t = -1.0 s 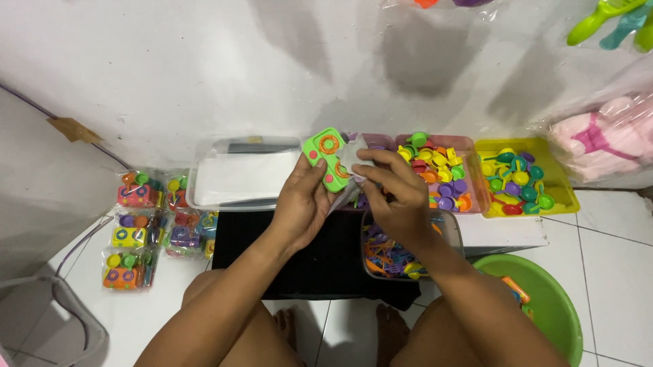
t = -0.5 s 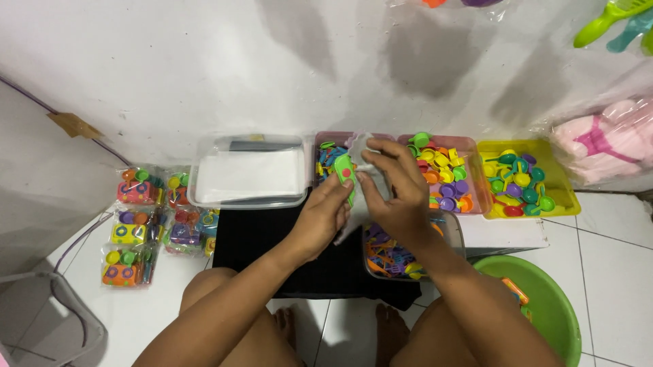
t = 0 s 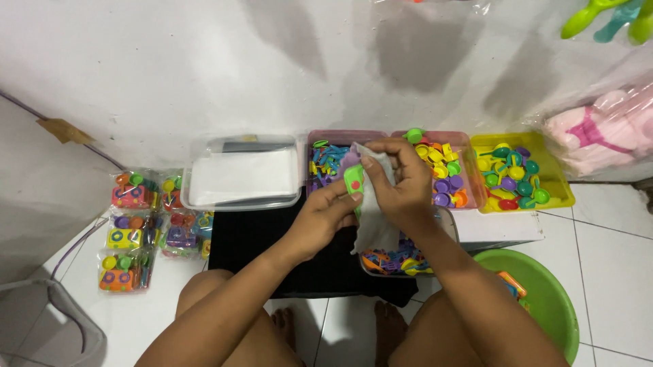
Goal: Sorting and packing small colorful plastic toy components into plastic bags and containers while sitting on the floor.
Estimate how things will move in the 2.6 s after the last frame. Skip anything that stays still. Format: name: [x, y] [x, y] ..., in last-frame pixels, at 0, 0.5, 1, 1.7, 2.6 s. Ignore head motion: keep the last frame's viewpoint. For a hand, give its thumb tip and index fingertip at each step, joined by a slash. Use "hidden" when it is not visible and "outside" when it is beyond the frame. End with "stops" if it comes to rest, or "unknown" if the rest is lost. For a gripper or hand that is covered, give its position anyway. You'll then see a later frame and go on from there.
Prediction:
green toy stove: [355, 186] [343, 192] [344, 191] [334, 168] [324, 159]
small clear plastic bag: [373, 202] [360, 194] [359, 192] [351, 194] [346, 182]
left hand: [355, 197]/[365, 186] [340, 189]/[352, 187] [342, 196]/[352, 195] [334, 176]/[338, 164] [316, 168]/[323, 156]
right hand: [367, 160]/[368, 152] [353, 173]/[349, 167] [358, 167]/[354, 166] [364, 170]/[361, 173] [352, 177]/[350, 176]

